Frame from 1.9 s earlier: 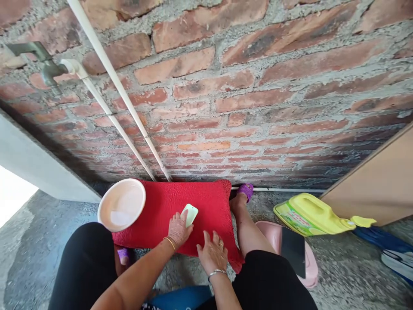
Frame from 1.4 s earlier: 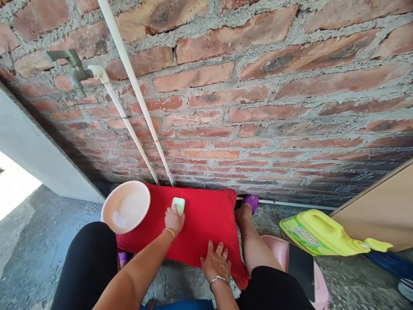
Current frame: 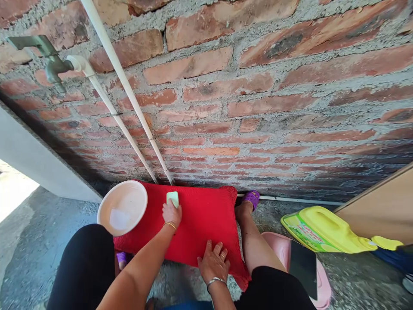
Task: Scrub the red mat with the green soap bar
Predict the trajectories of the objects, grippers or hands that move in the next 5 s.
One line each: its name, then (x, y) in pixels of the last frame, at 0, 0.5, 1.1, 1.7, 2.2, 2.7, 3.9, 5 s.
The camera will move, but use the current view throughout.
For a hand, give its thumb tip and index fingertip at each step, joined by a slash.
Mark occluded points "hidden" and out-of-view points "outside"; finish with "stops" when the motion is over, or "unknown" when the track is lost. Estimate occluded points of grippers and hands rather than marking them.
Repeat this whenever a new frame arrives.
green soap bar: (172, 201) (177, 194) (216, 211) (195, 209) (159, 217) (195, 209) (168, 238) (169, 223)
left hand: (179, 206)/(170, 201) (183, 198)/(175, 194) (220, 221)/(213, 208) (201, 218)/(193, 209) (163, 222)/(156, 216) (204, 226)/(202, 215) (167, 256)/(165, 232) (178, 229)/(170, 220)

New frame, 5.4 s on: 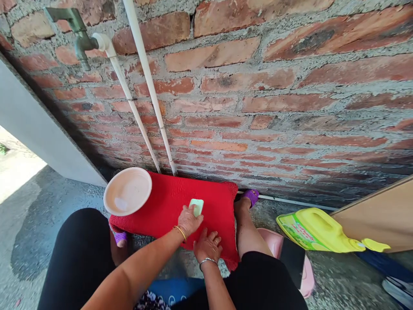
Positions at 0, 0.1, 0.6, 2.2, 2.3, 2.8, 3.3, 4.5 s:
green soap bar: (196, 208) (176, 202) (216, 211) (204, 205) (177, 202) (195, 215) (150, 219) (149, 219)
left hand: (193, 212)/(187, 205) (184, 207)/(177, 201) (220, 220)/(214, 209) (206, 217)/(202, 205) (181, 212)/(177, 202) (193, 224)/(190, 211) (153, 230)/(149, 219) (154, 230)/(150, 219)

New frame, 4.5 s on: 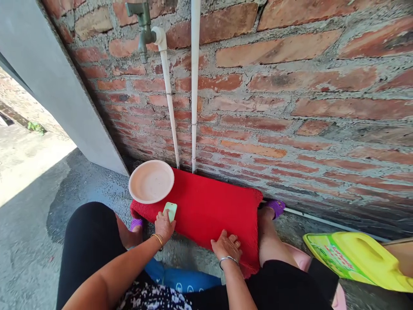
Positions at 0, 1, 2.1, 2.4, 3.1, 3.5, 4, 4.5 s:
green soap bar: (170, 212) (202, 222) (205, 222) (181, 205) (180, 208) (205, 230) (177, 221) (162, 210)
left hand: (174, 222)/(171, 212) (201, 235)/(198, 220) (202, 232)/(199, 217) (185, 215)/(180, 204) (184, 217)/(180, 206) (203, 242)/(200, 225) (176, 235)/(174, 221) (166, 219)/(162, 210)

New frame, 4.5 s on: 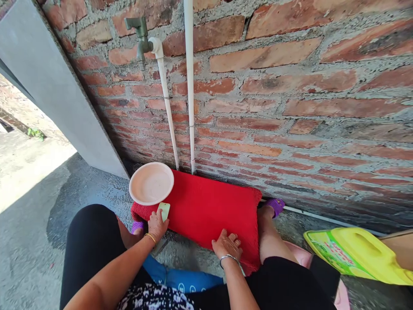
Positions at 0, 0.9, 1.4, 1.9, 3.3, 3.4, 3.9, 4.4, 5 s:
green soap bar: (163, 212) (196, 247) (189, 221) (180, 209) (196, 230) (208, 247) (194, 227) (178, 213) (177, 208)
left hand: (167, 220)/(163, 211) (189, 259)/(191, 240) (190, 233)/(187, 221) (184, 217)/(179, 208) (195, 244)/(193, 230) (203, 259)/(203, 241) (194, 241)/(191, 227) (182, 222)/(177, 212) (181, 218)/(176, 209)
right hand: (217, 240)/(226, 231) (217, 240)/(225, 231) (220, 240)/(225, 232) (224, 238)/(224, 231) (230, 235)/(230, 229) (229, 236)/(230, 229) (228, 234)/(228, 229) stops

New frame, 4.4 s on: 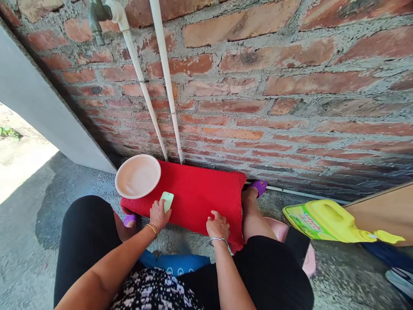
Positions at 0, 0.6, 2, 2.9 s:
green soap bar: (166, 202) (166, 198) (168, 198) (190, 221)
left hand: (170, 210)/(166, 202) (169, 207)/(165, 199) (172, 206)/(167, 198) (186, 231)/(187, 219)

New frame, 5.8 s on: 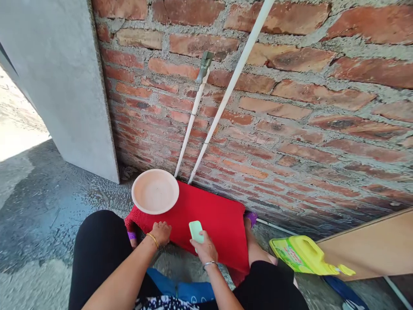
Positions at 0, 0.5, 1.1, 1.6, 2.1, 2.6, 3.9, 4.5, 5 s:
green soap bar: (196, 232) (193, 234) (198, 232) (225, 238) (232, 243) (206, 234) (230, 239) (244, 249) (249, 246)
left hand: (168, 240)/(172, 230) (164, 230)/(163, 223) stops
right hand: (196, 239)/(200, 235) (194, 242)/(198, 236) (196, 241)/(200, 235) (218, 237)/(224, 240) (224, 239)/(229, 244) (204, 242)/(208, 237) (224, 241)/(230, 243) (237, 251)/(245, 251) (240, 243)/(248, 248)

